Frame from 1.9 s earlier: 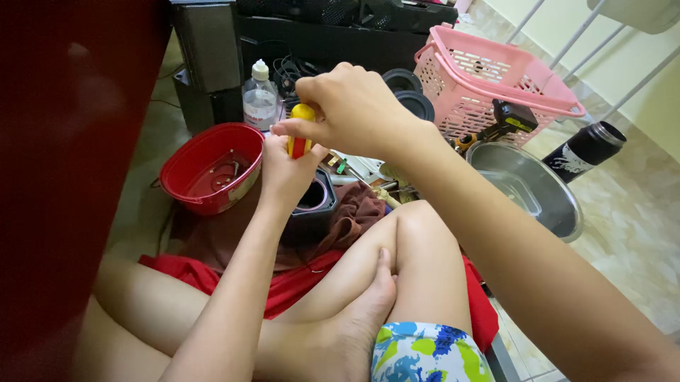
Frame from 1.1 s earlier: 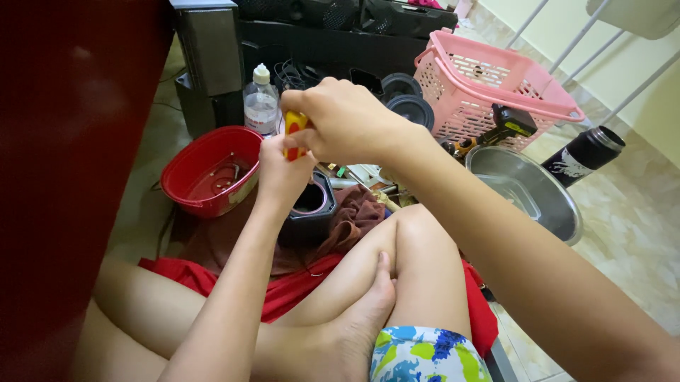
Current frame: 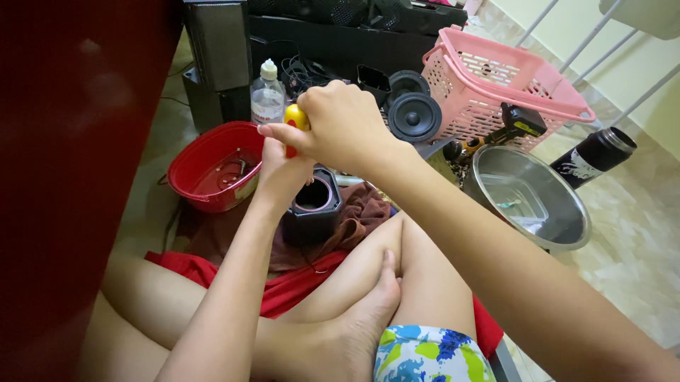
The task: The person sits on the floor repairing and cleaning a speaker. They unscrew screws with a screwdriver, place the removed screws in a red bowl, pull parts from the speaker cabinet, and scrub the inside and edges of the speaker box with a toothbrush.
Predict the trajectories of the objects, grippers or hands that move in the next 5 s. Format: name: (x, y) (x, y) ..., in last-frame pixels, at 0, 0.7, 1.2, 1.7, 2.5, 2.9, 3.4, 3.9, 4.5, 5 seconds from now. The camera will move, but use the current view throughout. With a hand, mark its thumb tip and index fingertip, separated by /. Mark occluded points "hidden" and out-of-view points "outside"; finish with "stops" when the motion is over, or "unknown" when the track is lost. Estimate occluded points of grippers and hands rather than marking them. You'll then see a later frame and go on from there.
yellow and red screwdriver: (293, 146) (302, 159) (298, 156) (292, 150) (298, 143) (322, 131) (405, 186) (392, 197) (367, 204) (355, 216)
black speaker box: (314, 205) (315, 207) (315, 205) (317, 205) (318, 209) (311, 204) (314, 196) (321, 198) (324, 192) (290, 207)
left hand: (319, 146)/(316, 143) (335, 167)/(331, 155) (329, 163)/(325, 167) (323, 160)/(313, 154) (333, 149)/(322, 152) (309, 190)/(302, 143) (319, 231)/(289, 158) (328, 234)/(294, 157) (336, 225)/(294, 151) (301, 238)/(267, 172)
right hand: (269, 133)/(308, 127) (276, 138)/(316, 133) (288, 150)/(292, 129) (267, 132)/(306, 120) (277, 139)/(308, 128) (309, 92)/(337, 103) (427, 172)/(431, 184) (416, 185)/(420, 192) (381, 201)/(385, 194) (372, 227)/(374, 215)

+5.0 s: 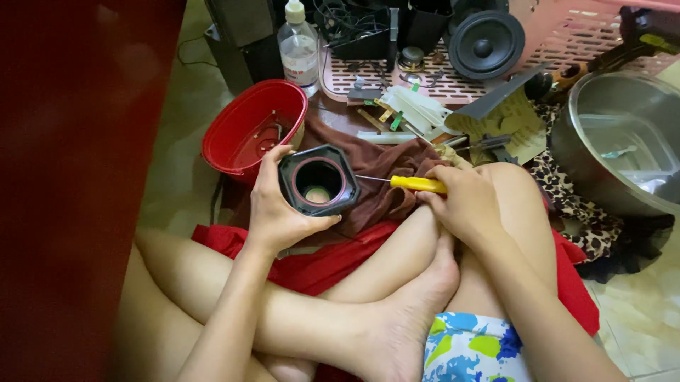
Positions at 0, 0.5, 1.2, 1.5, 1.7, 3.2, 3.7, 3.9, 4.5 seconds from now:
yellow and red screwdriver: (402, 183) (394, 183) (395, 183) (396, 182) (401, 179) (394, 166) stops
black speaker box: (319, 181) (324, 194) (338, 173) (338, 174) (325, 170) (352, 168) (343, 172) stops
left hand: (334, 216)/(289, 143) (340, 227)/(288, 152) (357, 204)/(309, 146) (358, 202)/(305, 147) (349, 198)/(293, 143) (367, 186)/(339, 131) (370, 179)/(337, 115) stops
right hand: (422, 196)/(425, 181) (406, 192)/(410, 184) (404, 194)/(407, 179) (405, 192)/(407, 179) (407, 190)/(411, 178) (417, 114)/(416, 115) (426, 95)/(421, 99) (431, 89)/(427, 87) (448, 50)/(437, 44)

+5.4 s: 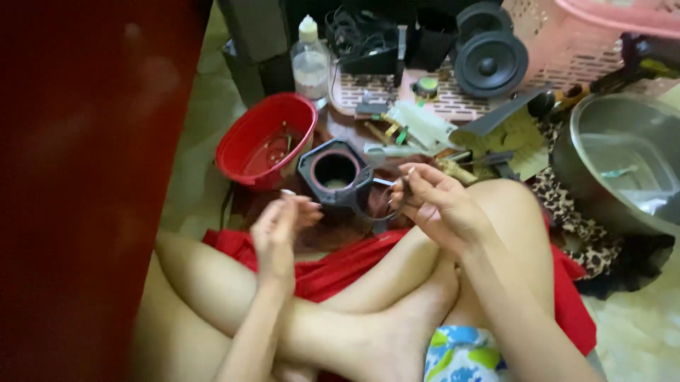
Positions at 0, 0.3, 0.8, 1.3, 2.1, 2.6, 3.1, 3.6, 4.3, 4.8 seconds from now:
thin black ring gasket: (380, 199) (340, 243) (373, 238) (374, 240) (378, 237) (387, 228) (380, 249) (374, 244) (375, 249) (369, 254)
left hand: (290, 200)/(307, 201) (313, 233)/(328, 238) (348, 244)/(351, 255) (366, 239)/(369, 255) (368, 232)/(373, 247) (369, 232)/(376, 232) (367, 228)/(369, 247) (372, 238)/(368, 253) (373, 245)/(370, 260) (368, 237)/(371, 252)
right hand: (411, 175)/(402, 168) (380, 217)/(376, 211) (397, 228)/(393, 216) (373, 240)/(367, 239) (365, 245)/(368, 241) (391, 205)/(392, 203) (385, 207)/(378, 211) (376, 240)/(371, 238) (372, 247)/(367, 248) (371, 246)/(366, 239)

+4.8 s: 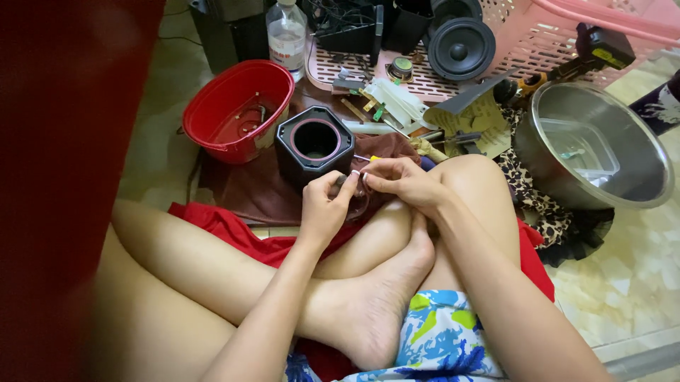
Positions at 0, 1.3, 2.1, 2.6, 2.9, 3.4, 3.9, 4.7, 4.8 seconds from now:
thin black ring gasket: (356, 191) (369, 178) (356, 177) (363, 175) (365, 176) (358, 179) (353, 176) (349, 173) (347, 172)
left hand: (355, 174)/(357, 190) (346, 174)/(347, 158) (350, 175)/(345, 158) (349, 175)/(350, 186) (334, 169)/(347, 191) (356, 175)/(350, 185) (362, 190)/(341, 176) (349, 189)/(349, 185) (341, 184)/(343, 182)
right hand: (359, 182)/(353, 177) (389, 136)/(384, 136) (352, 174)/(355, 180) (373, 155)/(370, 165) (394, 139)/(381, 142) (354, 186)/(347, 168) (357, 175)/(358, 175) (355, 181)/(355, 175) (350, 186)/(349, 179)

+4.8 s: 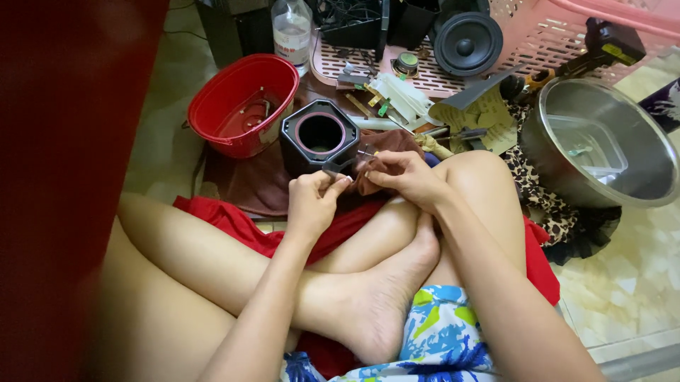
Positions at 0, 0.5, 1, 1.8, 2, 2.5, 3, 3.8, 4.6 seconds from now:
left hand: (346, 180)/(349, 179) (349, 179)/(352, 177) (350, 176)/(356, 180) (348, 176)/(347, 184) (350, 176)/(347, 184) (351, 175)/(345, 186) (350, 173)/(341, 184) (350, 180)/(342, 190) (345, 176)/(336, 188)
right hand: (356, 182)/(355, 175) (362, 182)/(366, 177) (351, 175)/(358, 177) (348, 200)/(354, 186) (353, 196)/(362, 188) (357, 203)/(358, 184) (354, 195)/(358, 180) (354, 190)/(356, 180) (353, 188)/(354, 182)

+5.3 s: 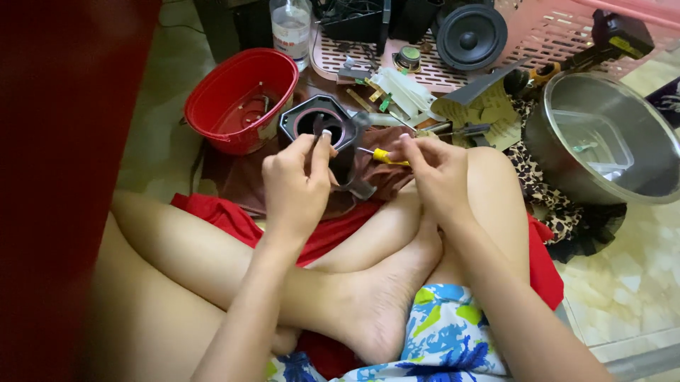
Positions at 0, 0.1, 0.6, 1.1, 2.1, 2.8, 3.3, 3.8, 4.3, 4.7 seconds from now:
black speaker box: (319, 133) (319, 133) (319, 133) (319, 133) (304, 137) (309, 135) (310, 134) (309, 131) (296, 137) (294, 136)
thin black ring gasket: (345, 157) (339, 150) (339, 162) (369, 120) (319, 127) (320, 128) (317, 128) (317, 128) hidden hidden
left hand: (326, 138)/(335, 158) (322, 136)/(316, 161) (328, 131)/(326, 163) (282, 174)/(274, 155) (321, 175)/(284, 116) (326, 178)/(288, 115) (320, 148)/(287, 116) stops
right hand: (394, 137)/(388, 142) (399, 148)/(397, 132) (326, 198)/(342, 124) (373, 165)/(361, 93) (335, 153)/(294, 117) (340, 154)/(296, 116) (294, 115)/(303, 97) (300, 133)/(304, 105) (262, 95)/(316, 100) (270, 93)/(319, 100)

